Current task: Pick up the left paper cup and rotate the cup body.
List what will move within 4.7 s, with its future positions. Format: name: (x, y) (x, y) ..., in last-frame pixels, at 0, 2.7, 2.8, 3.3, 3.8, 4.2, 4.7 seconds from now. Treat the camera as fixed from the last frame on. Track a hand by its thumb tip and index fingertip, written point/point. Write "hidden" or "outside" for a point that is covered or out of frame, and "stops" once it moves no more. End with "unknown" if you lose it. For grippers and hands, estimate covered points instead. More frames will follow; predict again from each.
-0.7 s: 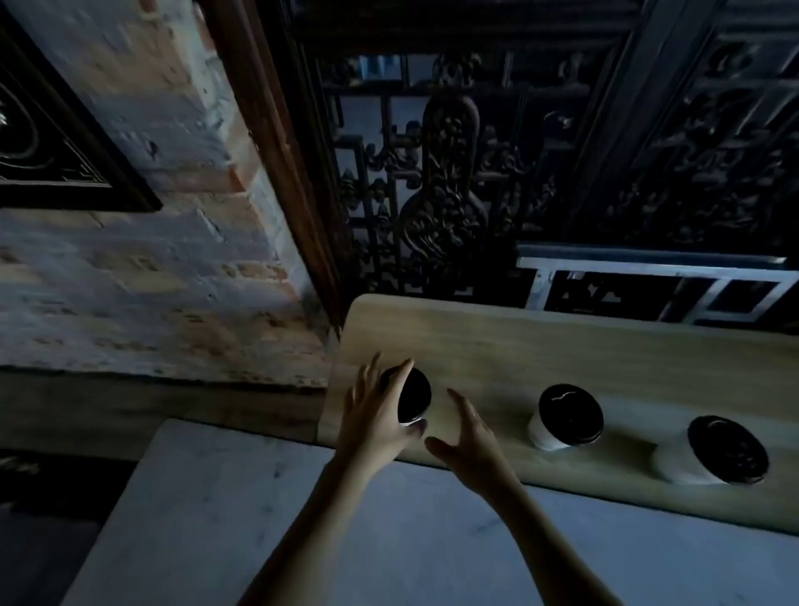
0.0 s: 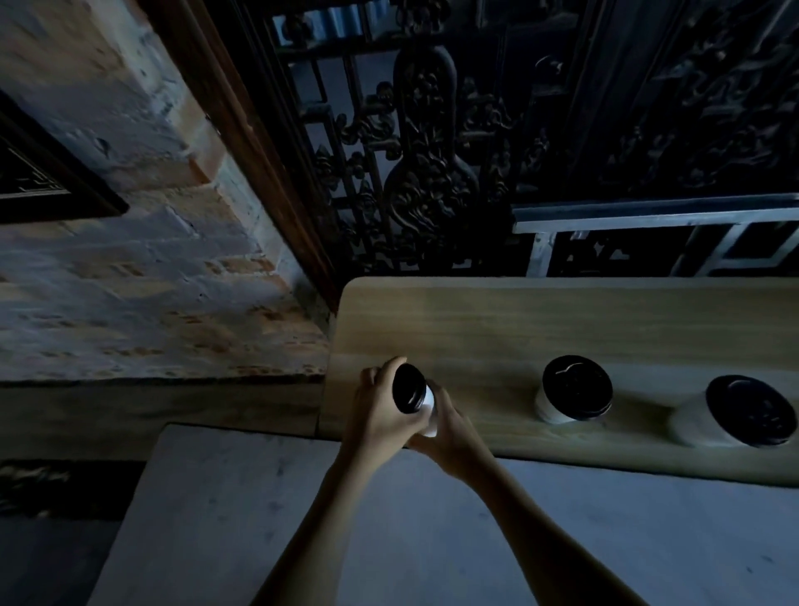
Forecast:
white paper cup with black lid: (417, 402) outside outside hidden hidden hidden hidden
left hand: (423, 409)/(402, 360) outside outside outside outside outside outside
right hand: (401, 439)/(423, 382) outside unknown

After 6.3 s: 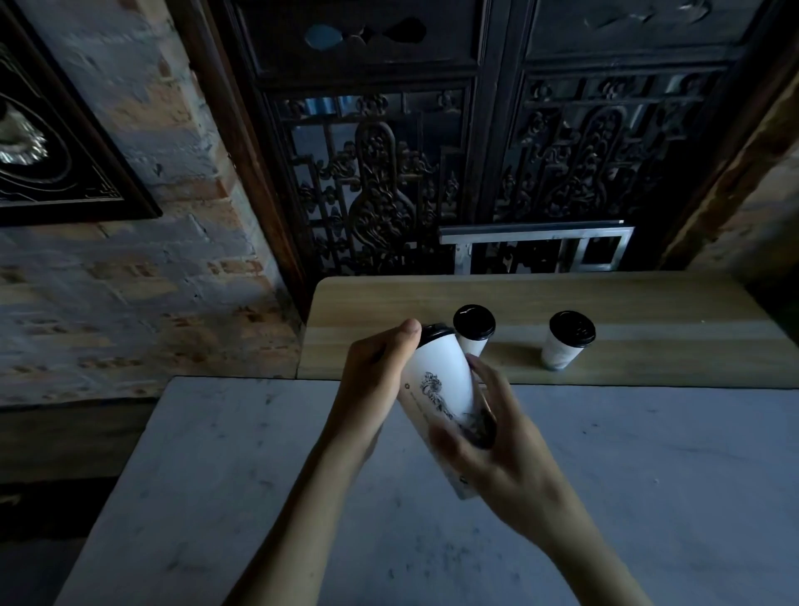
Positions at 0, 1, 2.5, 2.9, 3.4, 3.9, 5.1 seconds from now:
white paper cup with black lid: (447, 407) (456, 422) (493, 328) (498, 319) (497, 321) (508, 314) (519, 323)
left hand: (415, 317)/(419, 346) (418, 328)/(443, 315) (426, 330)/(483, 329) (468, 351)/(459, 324) (431, 326)/(498, 328) (467, 330)/(505, 332) (469, 340)/(536, 359)
right hand: (434, 424)/(450, 355) (464, 425)/(433, 392) (500, 264)/(484, 268) (509, 259)/(495, 260) (503, 286)/(483, 264) (502, 274)/(500, 255) (528, 269)/(499, 265)

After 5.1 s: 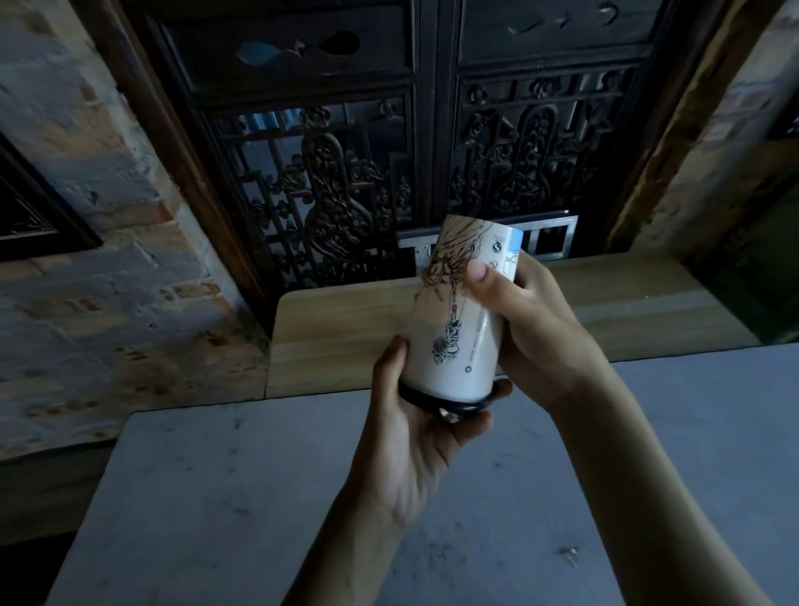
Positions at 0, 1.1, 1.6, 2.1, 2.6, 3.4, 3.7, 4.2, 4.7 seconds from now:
white paper cup with black lid: (461, 316) (460, 308) (460, 313) (452, 317) (440, 322) (392, 357) (362, 404) (329, 455) (322, 472)
left hand: (416, 338)/(483, 348) (451, 339)/(453, 328) (420, 341)/(483, 350) (412, 345)/(475, 355) (412, 349)/(453, 344) (341, 364)/(374, 346) (322, 389)/(350, 379) (298, 454)/(307, 442) (295, 468)/(303, 455)
right hand: (460, 264)/(438, 263) (457, 255)/(449, 257) (463, 248)/(442, 255) (449, 263)/(443, 253) (426, 281)/(453, 240) (430, 324)/(414, 309) (397, 372)/(380, 365) (352, 429)/(331, 438) (335, 447)/(327, 457)

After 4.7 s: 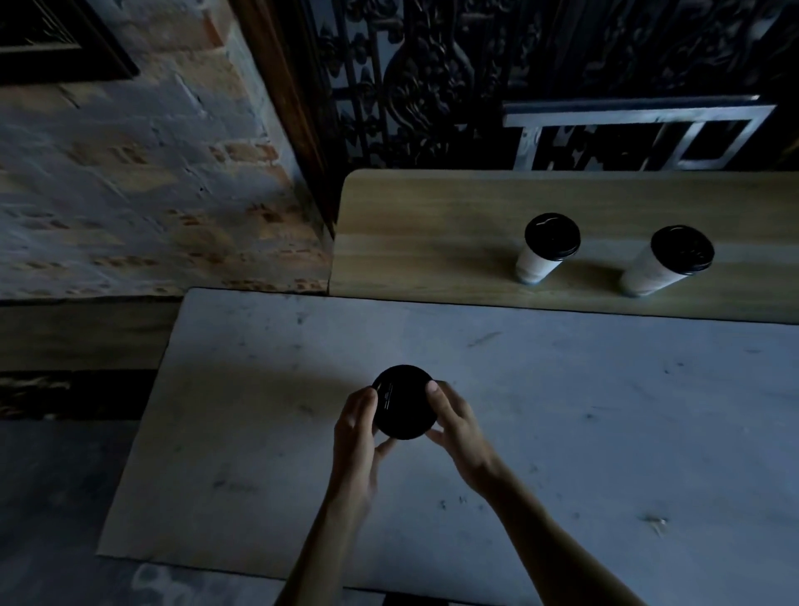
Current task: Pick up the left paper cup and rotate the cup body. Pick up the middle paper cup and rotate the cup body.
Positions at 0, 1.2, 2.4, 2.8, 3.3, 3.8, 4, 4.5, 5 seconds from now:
white paper cup with black lid: (404, 402) (417, 421) stops
white paper cup with black lid: (546, 249) (546, 249) (555, 247) (549, 249) (591, 275) (602, 380) (613, 396) (664, 423) (662, 424)
left hand: (372, 390)/(384, 379) (359, 388)/(359, 381) (574, 246)/(546, 222) (567, 244)/(545, 204) (588, 217)/(578, 208) (534, 304)/(571, 286) (540, 322)/(577, 296) (606, 307)/(623, 276) (624, 285)/(660, 270)
right hand: (425, 381)/(408, 384) (444, 377)/(433, 365) (528, 275)/(555, 248) (538, 276)/(550, 247) (573, 315)/(578, 230) (600, 442)/(594, 328) (629, 471)/(598, 355) (642, 464)/(606, 351) (672, 428)/(604, 378)

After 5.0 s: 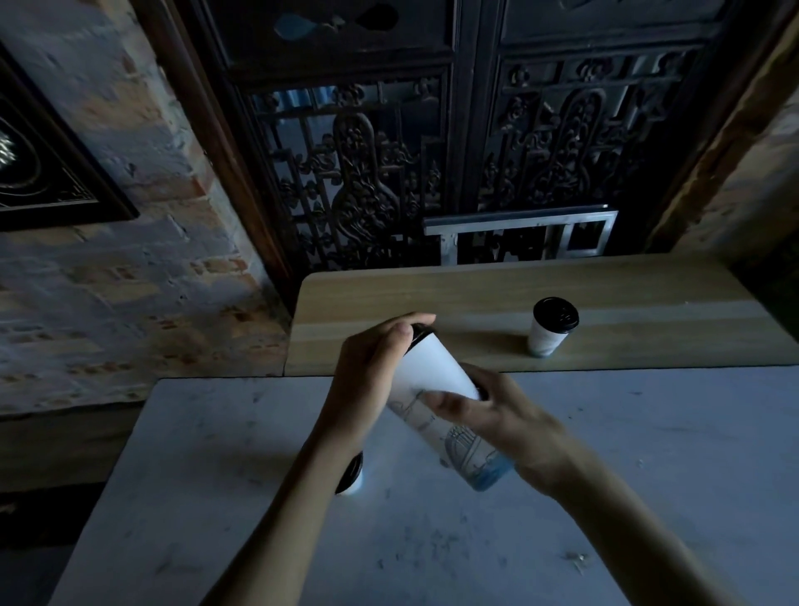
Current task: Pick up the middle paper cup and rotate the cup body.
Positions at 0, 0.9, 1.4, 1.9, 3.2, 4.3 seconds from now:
white paper cup with black lid: (446, 406) (436, 387) (444, 388) (450, 390) (459, 385) (463, 385)
left hand: (402, 321)/(435, 314) (396, 301)/(426, 296) (395, 290)/(429, 308) (408, 289)/(423, 328) (401, 284)/(432, 289) (421, 311)/(455, 305)
right hand: (428, 397)/(418, 384) (416, 421)/(428, 345) (443, 382)/(421, 366) (447, 385)/(424, 370) (474, 374)/(450, 331) (457, 419)/(451, 318)

